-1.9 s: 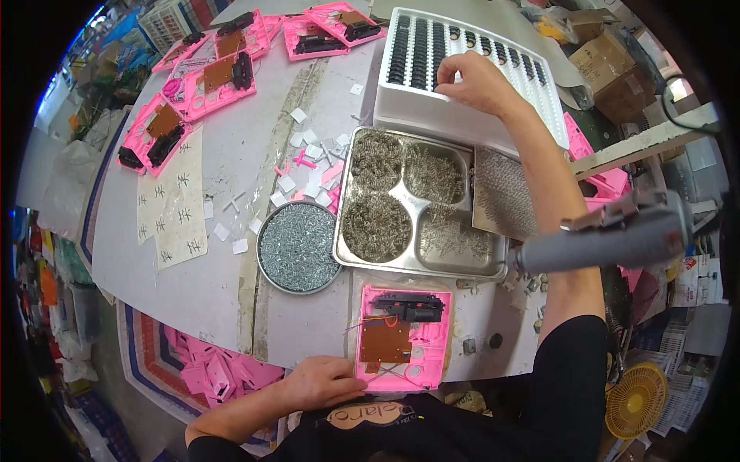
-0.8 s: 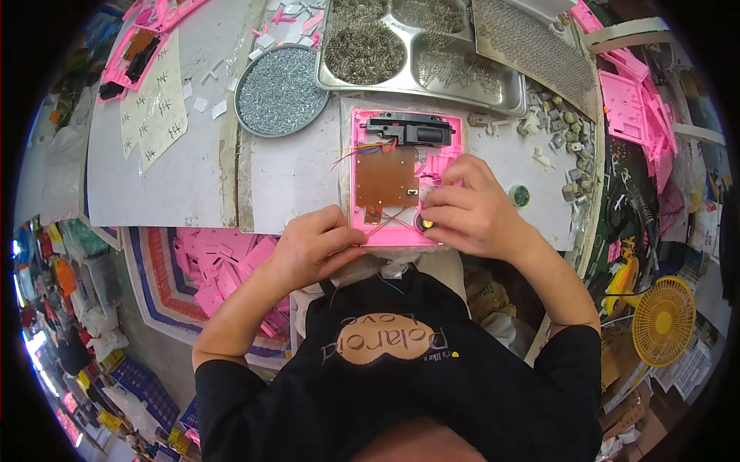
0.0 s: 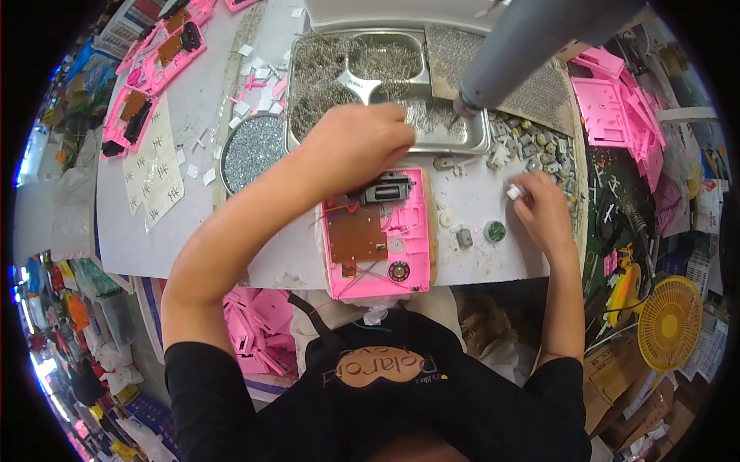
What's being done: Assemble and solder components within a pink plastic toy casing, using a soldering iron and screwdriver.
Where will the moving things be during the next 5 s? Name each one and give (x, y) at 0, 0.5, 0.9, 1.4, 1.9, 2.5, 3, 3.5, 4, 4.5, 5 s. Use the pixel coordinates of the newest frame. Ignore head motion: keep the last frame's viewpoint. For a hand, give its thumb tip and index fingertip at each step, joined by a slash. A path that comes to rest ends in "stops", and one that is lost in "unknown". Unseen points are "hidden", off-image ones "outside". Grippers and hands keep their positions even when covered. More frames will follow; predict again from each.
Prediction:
small white plastic part: (513, 192) (546, 212) (509, 150) (473, 117) (427, 314) (481, 307) (440, 249) (414, 245) stops
small silver motor: hidden hidden hidden hidden hidden hidden hidden hidden hidden (536, 170) (483, 224)
left hand: (395, 149)/(396, 145) (416, 130)/(417, 126) (435, 117)/(432, 107) (417, 124)/(417, 118) (403, 308)/(405, 316) (413, 228)/(406, 221) (377, 228)/(376, 226) (390, 241)/(389, 231) (387, 253)/(395, 244) (386, 257)/(396, 248) (467, 242)/(454, 229)
right hand: (522, 198)/(518, 181) (538, 215)/(542, 203) (487, 150)/(491, 156) (465, 123)/(463, 114) (439, 327)/(415, 312) (480, 330)/(469, 293) (455, 259)/(447, 237) (430, 254)/(422, 235) (412, 253)/(402, 235) (537, 180)/(544, 164) (477, 240)/(486, 209)

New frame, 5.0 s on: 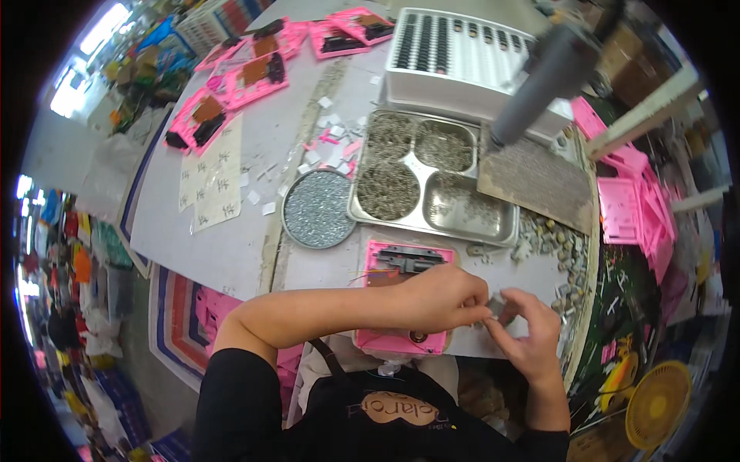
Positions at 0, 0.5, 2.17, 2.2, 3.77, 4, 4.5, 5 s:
small silver motor: (498, 306) (488, 324) (520, 314) (522, 313) (437, 348) (441, 346) (464, 338) (472, 340)
left hand: (482, 319)/(473, 307) (463, 340)/(457, 323) (415, 338)/(426, 333) (417, 339)/(427, 334) (422, 349)/(423, 340) (420, 346)/(422, 339) (434, 311)/(434, 297) (422, 330)/(430, 322)
right hand: (491, 319)/(504, 294) (483, 337)/(487, 301) (519, 323)/(520, 300) (519, 325)/(521, 301) (436, 357)/(440, 346) (440, 356)/(447, 343) (455, 346)/(468, 326) (461, 350)/(476, 329)

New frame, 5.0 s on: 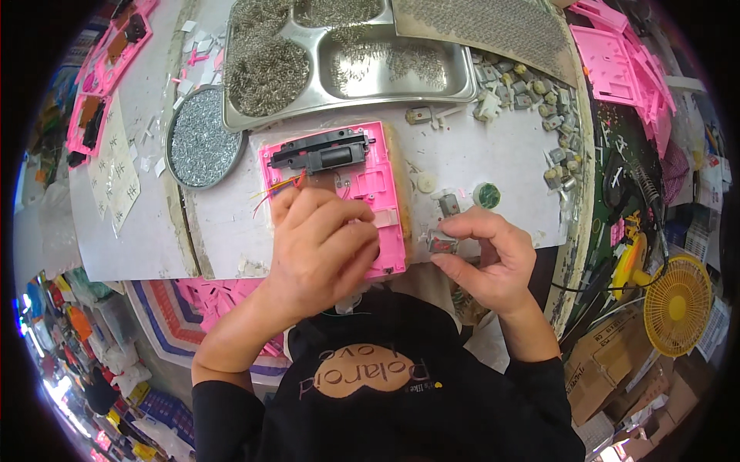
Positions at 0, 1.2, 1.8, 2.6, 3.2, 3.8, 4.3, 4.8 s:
small silver motor: (443, 244) (481, 238) (384, 181) hidden hidden (380, 179) stops
thin yellow wire: (271, 192) hidden hidden (302, 195) (342, 194) (366, 173) (359, 168) (368, 167)
left hand: (370, 245)/(372, 232) (357, 230)/(346, 193) (335, 241)/(325, 221) (317, 220)/(308, 219) (283, 238)/(251, 216) (357, 182)/(349, 156) (362, 180)/(339, 153) (357, 175)/(356, 166)
right hand: (432, 259)/(445, 228) (468, 251)/(486, 229) (392, 191)/(389, 168) (328, 183)/(317, 172) (349, 181)/(339, 173) (375, 180)/(379, 168) (364, 179)/(371, 164) (410, 156)/(416, 150)

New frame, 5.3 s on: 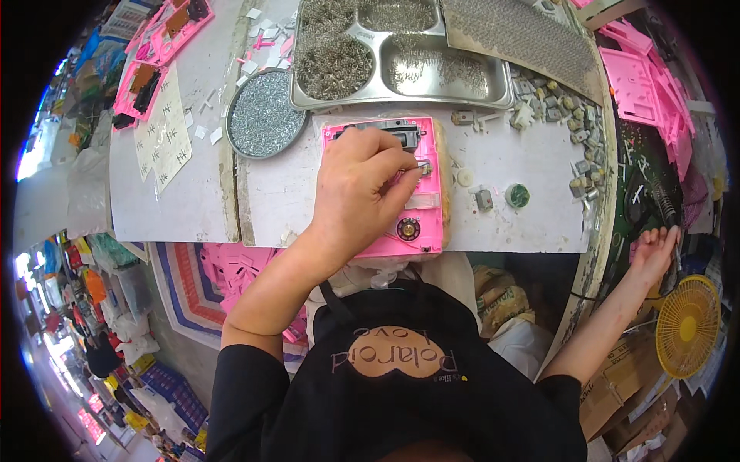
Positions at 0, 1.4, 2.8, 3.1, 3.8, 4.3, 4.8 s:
black soldering iron: (673, 240) (494, 225) (499, 231) (496, 231) (497, 232) (509, 234) (514, 235)
right hand: (672, 229)/(669, 220) (478, 228)/(493, 204) (485, 239)/(499, 214) (481, 238)/(495, 214) (483, 238)/(497, 214) (495, 241)/(509, 216) (499, 242)/(515, 221)

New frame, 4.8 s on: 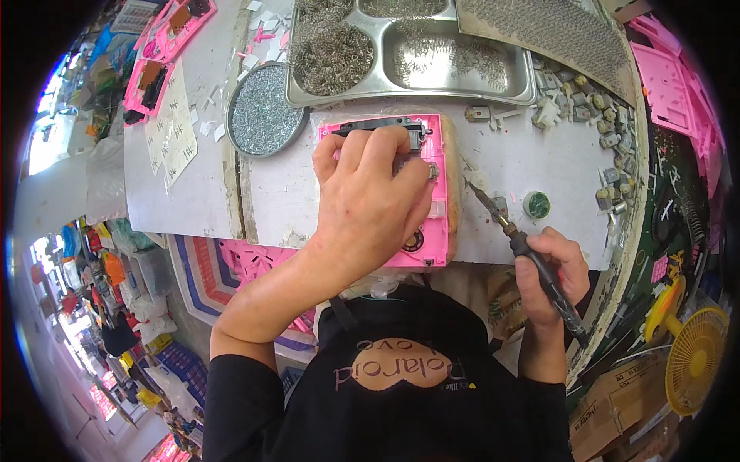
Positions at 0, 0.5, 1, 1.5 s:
black soldering iron: (528, 253) (531, 239) (531, 228) (506, 176)
thin red wire: hidden (352, 160) (357, 157) (367, 155)
left hand: (421, 191)/(420, 174) (345, 181)/(337, 171) (343, 171)/(337, 164) (372, 156)/(368, 147)
right hand: (512, 259)/(532, 237) (518, 246)/(541, 220) (519, 239)/(543, 209) (480, 201)/(510, 148)

